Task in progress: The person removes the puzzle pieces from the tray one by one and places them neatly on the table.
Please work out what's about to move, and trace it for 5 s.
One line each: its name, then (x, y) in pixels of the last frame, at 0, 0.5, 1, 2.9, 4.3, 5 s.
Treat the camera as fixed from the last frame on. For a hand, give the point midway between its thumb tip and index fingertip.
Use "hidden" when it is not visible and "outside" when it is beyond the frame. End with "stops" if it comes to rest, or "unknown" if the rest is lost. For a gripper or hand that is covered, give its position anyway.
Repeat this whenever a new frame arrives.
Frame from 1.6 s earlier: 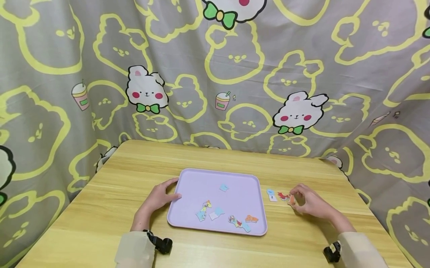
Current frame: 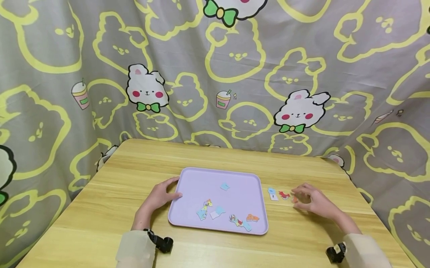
long blue cartoon character puzzle piece: (241, 223) (241, 223) (241, 223) (240, 222) (247, 208) (260, 205)
right hand: (293, 200) (280, 203) (262, 215) (247, 229) (252, 218) (266, 215)

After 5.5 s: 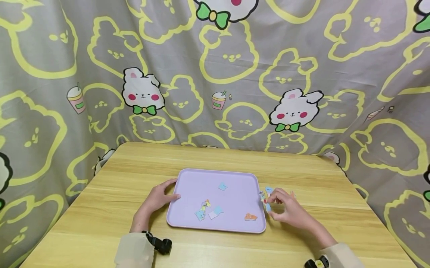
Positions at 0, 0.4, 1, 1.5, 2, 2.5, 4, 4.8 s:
long blue cartoon character puzzle piece: (265, 202) (274, 200) (286, 199) (295, 198) (302, 198) stops
right hand: (270, 211) (279, 209) (291, 208) (299, 206) (306, 206) (308, 205) (303, 202) (277, 206)

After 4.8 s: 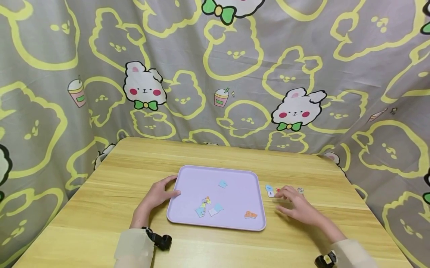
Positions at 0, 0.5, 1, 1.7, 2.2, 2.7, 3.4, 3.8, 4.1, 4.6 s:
orange wedge-shaped puzzle piece: (251, 214) (251, 214) (251, 214) (250, 215) (250, 217) (250, 217) (251, 212) (254, 211) (258, 209) (268, 208)
right hand: (277, 204) (261, 212) (253, 215) (252, 219) (253, 220) (254, 220) (256, 216) (258, 215) (262, 214) (272, 212)

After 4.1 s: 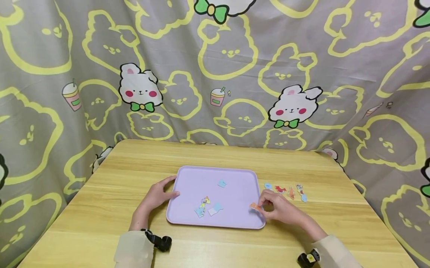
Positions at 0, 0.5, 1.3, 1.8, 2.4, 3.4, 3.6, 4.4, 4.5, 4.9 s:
orange wedge-shaped puzzle piece: (257, 207) (267, 206) (274, 205) (275, 205) (275, 204) hidden hidden (274, 204) stops
right hand: (261, 212) (271, 210) (279, 209) (281, 210) (281, 209) (256, 207) (251, 208) (229, 213) (226, 213) (220, 215)

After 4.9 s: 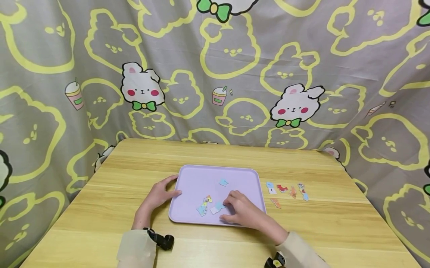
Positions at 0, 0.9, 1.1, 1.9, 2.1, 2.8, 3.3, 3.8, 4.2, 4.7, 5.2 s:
blue and white puzzle piece: (217, 208) (216, 209) (216, 209) (213, 208) (213, 208) (216, 208) (223, 209) (229, 208) (234, 207) (240, 206) (247, 206)
right hand: (222, 214) (217, 214) (217, 212) (213, 212) (213, 212) (216, 212) (223, 212) (228, 212) (234, 212) (240, 211) (248, 210)

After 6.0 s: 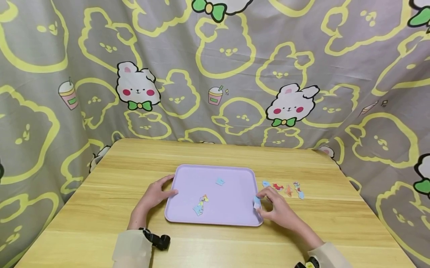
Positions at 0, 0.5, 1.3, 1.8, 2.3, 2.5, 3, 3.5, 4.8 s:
blue and white puzzle piece: (257, 203) (265, 202) (276, 202) (281, 203) stops
right hand: (258, 206) (266, 205) (278, 206) (282, 206) (283, 206) (283, 206) (283, 206) (277, 202) (239, 205)

